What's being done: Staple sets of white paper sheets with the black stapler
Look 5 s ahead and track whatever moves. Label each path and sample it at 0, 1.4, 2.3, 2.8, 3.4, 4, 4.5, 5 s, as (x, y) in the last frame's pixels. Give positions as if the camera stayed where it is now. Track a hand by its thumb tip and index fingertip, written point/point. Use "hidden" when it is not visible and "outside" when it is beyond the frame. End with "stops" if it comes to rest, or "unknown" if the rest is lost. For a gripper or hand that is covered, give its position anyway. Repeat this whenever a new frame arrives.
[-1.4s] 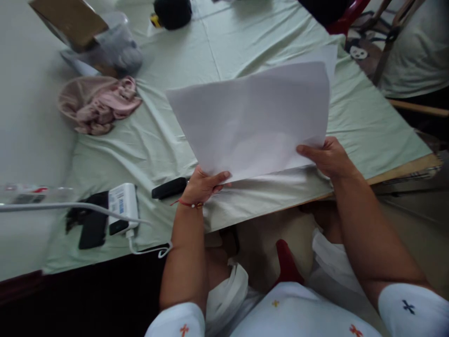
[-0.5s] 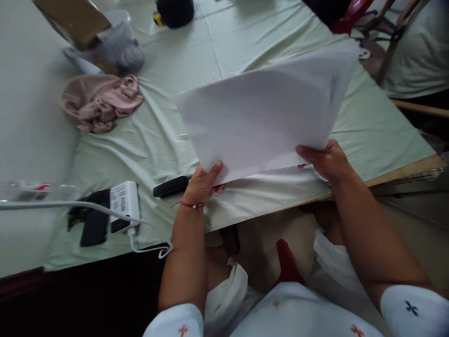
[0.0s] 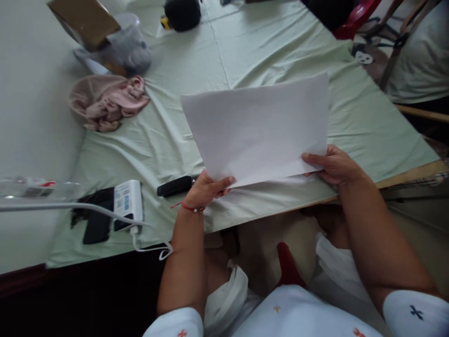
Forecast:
stack of white paper sheets: (261, 131) (242, 147) (246, 147) (245, 144) (279, 120) (289, 127) (286, 149) (277, 139)
left hand: (236, 179)/(225, 181) (177, 177)/(183, 171) (184, 179)/(187, 169) (183, 179)/(183, 169) (191, 170)/(212, 169) (236, 161)/(232, 165) (239, 163)/(234, 160) (232, 156)/(226, 150)
right hand: (299, 158)/(305, 154) (267, 163)/(274, 168) (267, 165)/(273, 166) (271, 162)/(276, 165) (305, 154)/(314, 145) unknown

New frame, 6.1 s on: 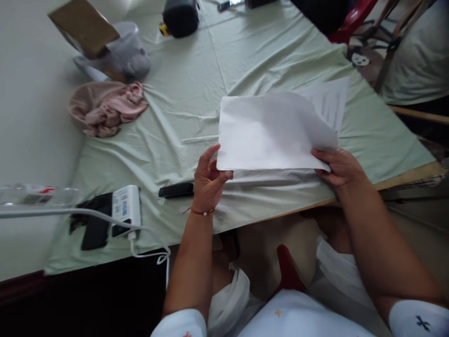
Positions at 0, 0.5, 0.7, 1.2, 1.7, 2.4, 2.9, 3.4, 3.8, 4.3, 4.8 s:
stack of white paper sheets: (279, 131) (277, 131) (278, 130) (277, 130) (274, 139) (278, 126) (271, 157) (271, 153) (264, 134) (259, 144) (263, 139)
left hand: (234, 172)/(218, 145) (230, 173)/(220, 153) (223, 172)/(220, 153) (226, 175)/(214, 151) (227, 171)/(223, 171) (235, 170)/(216, 145) (230, 170)/(224, 163) (234, 169)/(226, 158) (231, 170)/(224, 155) (220, 162)/(219, 162) (219, 161)/(214, 174)

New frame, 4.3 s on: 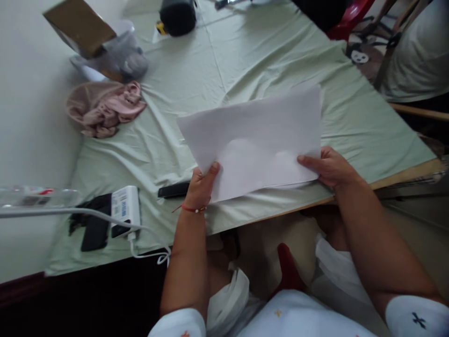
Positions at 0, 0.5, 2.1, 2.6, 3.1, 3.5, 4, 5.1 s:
stack of white paper sheets: (258, 142) (262, 137) (245, 153) (243, 155) (243, 155) (245, 150) (245, 151) (271, 130)
left hand: (219, 161)/(218, 161) (218, 160)/(213, 173) (138, 176)/(148, 175) (173, 173)/(175, 169) (172, 174)/(179, 173) (175, 174)/(182, 173) (178, 175)/(181, 170) unknown
right hand: (296, 158)/(298, 157) (294, 151)/(303, 155) (274, 175)/(289, 176) (270, 176)/(282, 176) (269, 175)/(280, 175) (269, 170)/(278, 172) (267, 170)/(276, 172) (303, 153)/(310, 151)

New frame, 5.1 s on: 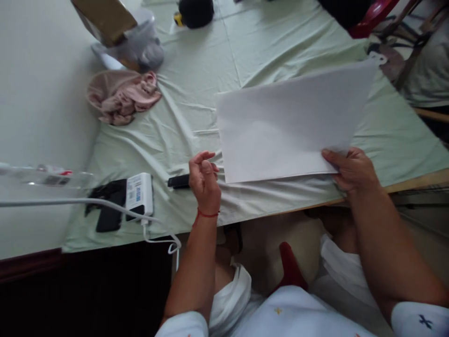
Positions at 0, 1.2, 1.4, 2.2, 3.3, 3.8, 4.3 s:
stack of white paper sheets: (288, 126) (299, 123) (298, 124) (296, 127) (291, 104) (292, 145) (284, 136)
right hand: (320, 151)/(325, 149) (332, 138)/(337, 137) (330, 140)/(336, 138) (330, 140)/(335, 144) (328, 145)/(334, 144) (317, 149)/(328, 145) (312, 146)/(320, 133)

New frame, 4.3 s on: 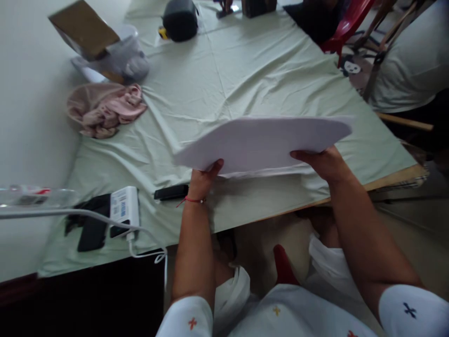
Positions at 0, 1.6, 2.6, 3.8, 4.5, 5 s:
stack of white paper sheets: (265, 145) (263, 133) (240, 162) (272, 116) (267, 131) (263, 137)
left hand: (222, 162)/(219, 157) (223, 163)/(216, 159) (217, 163)/(213, 163) (236, 154)/(250, 165) (270, 170)/(260, 183) (266, 168)/(259, 182)
right hand: (290, 154)/(297, 142) (289, 153)/(293, 155) (288, 162)/(291, 160) (292, 136)/(288, 137) (281, 143)/(276, 148) (278, 144)/(272, 150)

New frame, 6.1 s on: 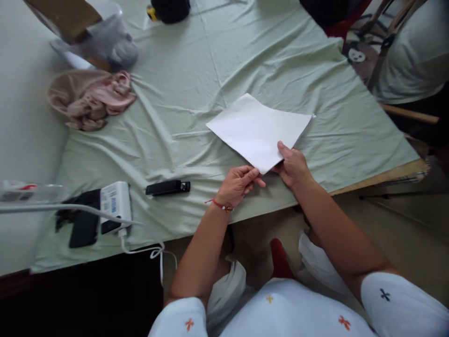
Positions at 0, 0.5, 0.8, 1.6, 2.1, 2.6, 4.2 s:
stack of white paper sheets: (258, 131) (258, 131) (257, 131) (256, 131) (257, 129) (258, 130) (252, 142)
left hand: (264, 168)/(260, 177) (263, 168)/(264, 178) (265, 169)/(260, 177) (264, 169)/(258, 176) (266, 170)/(259, 177) (263, 167)/(259, 178) (215, 164)/(211, 164)
right hand: (275, 139)/(274, 145) (275, 141)/(274, 147) (275, 143)/(273, 147) (258, 164)/(264, 172) (256, 168)/(264, 174) (256, 169)/(264, 176) (289, 153)/(295, 156)

